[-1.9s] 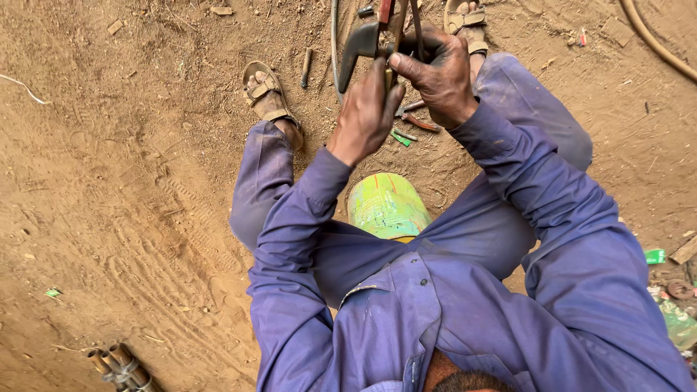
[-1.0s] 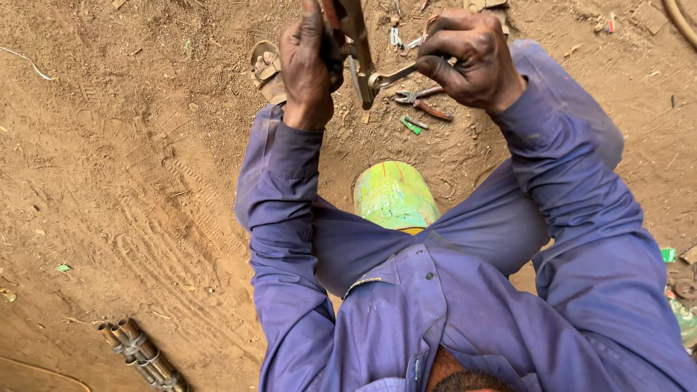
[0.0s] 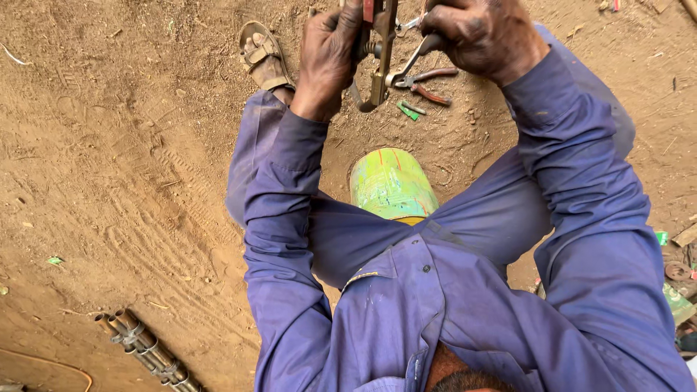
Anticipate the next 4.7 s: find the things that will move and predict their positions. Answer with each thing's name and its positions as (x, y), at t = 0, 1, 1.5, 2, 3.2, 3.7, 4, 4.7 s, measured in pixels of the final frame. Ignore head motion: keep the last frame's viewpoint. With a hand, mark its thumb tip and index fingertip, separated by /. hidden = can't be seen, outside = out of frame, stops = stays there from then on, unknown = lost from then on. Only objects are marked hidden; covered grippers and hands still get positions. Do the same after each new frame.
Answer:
red and black welding electrode holder with cable: (377, 30) outside (364, 2) (381, 34) (376, 38) (395, 44) (396, 55) (406, 55)
metal ring spanner: (425, 44) (397, 114) (449, 46) (430, 56) (460, 64) (429, 78) (438, 85) (386, 142)
left hand: (351, 4)/(368, 36) (381, 13)/(355, 11) (374, 21)/(360, 16) (347, 15)/(376, 38) (344, 16)/(376, 27) (366, 22)/(390, 50) (365, 39)/(388, 59) (394, 45)/(368, 52)
right hand: (425, 52)/(440, 33) (407, 95)/(393, 104) (417, 63)/(436, 56) (438, 46)/(430, 36) (426, 91)/(459, 77) (424, 73)/(428, 63) (428, 88)/(447, 75) (404, 109)/(396, 143)

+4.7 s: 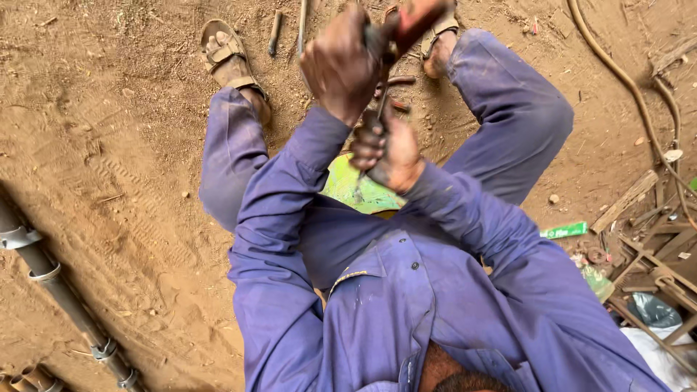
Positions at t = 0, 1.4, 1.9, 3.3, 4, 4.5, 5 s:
red and black welding electrode holder with cable: (405, 30) (370, 7) outside (379, 11) (395, 15) outside (362, 2)
metal ring spanner: (372, 131) (423, 47) (383, 85) (431, 52) (435, 58) (402, 79) (432, 92)
left hand: (396, 17)/(365, 29) (367, 23)/(364, 9) (388, 15)/outside (383, 31)/(383, 16) (400, 38)/(387, 29) (395, 22)/(370, 16) (370, 21)/(349, 8)
right hand: (389, 98)/(383, 131) (407, 57)/(436, 38) (397, 56)/(392, 97) (425, 48)/(438, 27) (417, 52)/(429, 40) (401, 60)/(391, 86) (435, 80)/(429, 105)

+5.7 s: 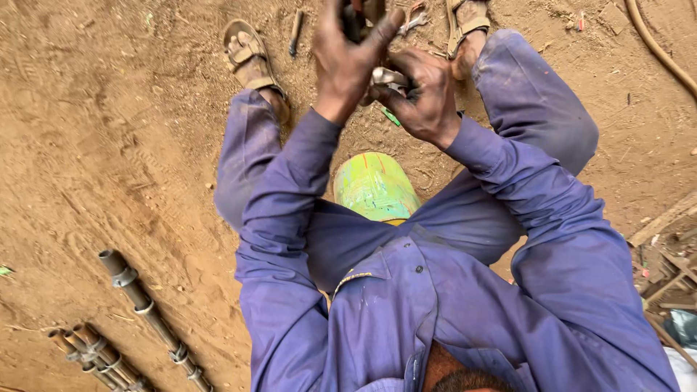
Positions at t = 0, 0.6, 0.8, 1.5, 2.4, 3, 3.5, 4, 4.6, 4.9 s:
red and black welding electrode holder with cable: (364, 14) (359, 34) (370, 44) (379, 44) (369, 45) (376, 42) (349, 32) (372, 68) (383, 55) (386, 50)
metal ring spanner: (397, 79) (438, 63) (425, 79) (371, 137) (423, 79) (380, 134) (395, 135) (435, 65) (425, 95) (397, 116)
left hand: (394, 20)/(366, 3) (383, 27)/(372, 40) (399, 44)/(380, 47) (397, 27)/(372, 43) (398, 37)/(378, 51) (395, 28)/(368, 41) (366, 19)/(345, 37) (383, 26)/(370, 46) (403, 56)/(372, 60) unknown
right hand: (371, 89)/(385, 60) (401, 86)/(418, 77) (412, 88)/(423, 77) (384, 94)/(373, 125) (406, 84)/(427, 75) (391, 93)/(386, 130) (389, 94)/(398, 127) (397, 94)/(432, 84) (395, 115)/(421, 102) (393, 113)/(395, 127)

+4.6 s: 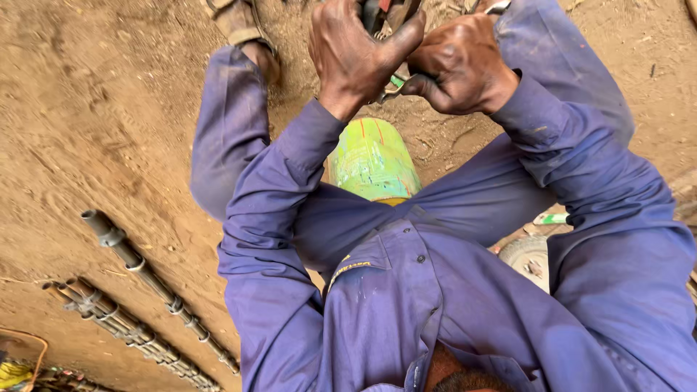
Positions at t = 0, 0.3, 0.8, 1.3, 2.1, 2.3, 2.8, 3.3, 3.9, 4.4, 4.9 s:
red and black welding electrode holder with cable: (390, 13) (393, 6) outside outside outside outside outside outside outside outside outside
metal ring spanner: (436, 65) (401, 90) (393, 84) (457, 29) (495, 24) (491, 25) (496, 31) (492, 9) outside outside hidden
right hand: (399, 89)/(430, 72) (397, 88)/(398, 101) (411, 60)/(401, 90) outside outside outside outside outside outside/(460, 3) outside outside

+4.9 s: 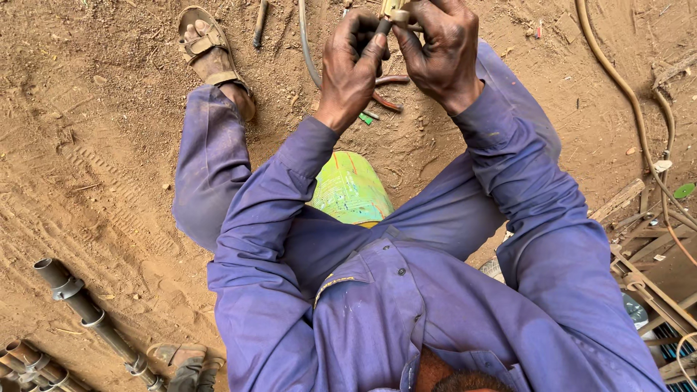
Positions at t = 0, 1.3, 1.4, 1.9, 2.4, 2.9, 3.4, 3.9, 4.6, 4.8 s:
red and black welding electrode holder with cable: (393, 8) (387, 13) (387, 13) (394, 16) (396, 17) (396, 16) (396, 11) (378, 6) (333, 19) (332, 20)
metal ring spanner: hidden (432, 33) (431, 33) (434, 22) (425, 71) (434, 66) (408, 71) (408, 21) (398, 51) (399, 63)
left hand: (383, 34)/(382, 33) (376, 37)/(376, 34) (377, 37)/(376, 35) (383, 43)/(380, 40) (382, 47)/(381, 45) (382, 46)/(380, 39) (386, 53)/(380, 41) (363, 17)/outside outside/(304, 14) outside/(305, 17)
right hand: (397, 21)/(402, 20) (406, 12)/(411, 26) (404, 19)/(408, 24) (400, 13)/(417, 26) (409, 12)/(413, 14) (419, 7)/(424, 21) (407, 10)/(405, 14) (372, 24)/(379, 19) (380, 56)/(373, 57) (380, 70)/(379, 67)

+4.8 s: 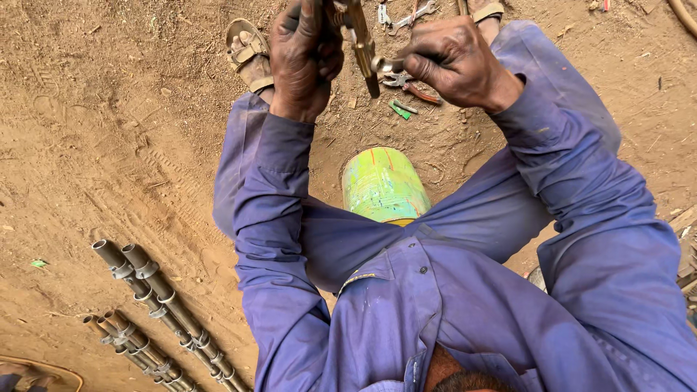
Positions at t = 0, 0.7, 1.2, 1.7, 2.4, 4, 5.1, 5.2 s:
red and black welding electrode holder with cable: (351, 22) (361, 37) (362, 31) (359, 22) (355, 36) (354, 46) (400, 65) (405, 70)
metal ring spanner: (423, 58) (427, 67) (428, 62) (427, 62) (424, 75) (430, 83) (446, 83) (450, 85)
left hand: (307, 4)/(326, 22) (325, 30)/(344, 27) (371, 61)/(350, 13) (375, 47)/(351, 4) (380, 44)/(357, 21) (387, 31)/(362, 39) (413, 93)/(384, 76) (415, 104)/(384, 84)
right hand: (401, 66)/(402, 63) (400, 88)/(409, 80) (398, 83)/(412, 73) (395, 81)/(411, 72) (395, 92)/(410, 87) (396, 93)/(419, 93) (415, 118)/(438, 96) (414, 123)/(444, 102)

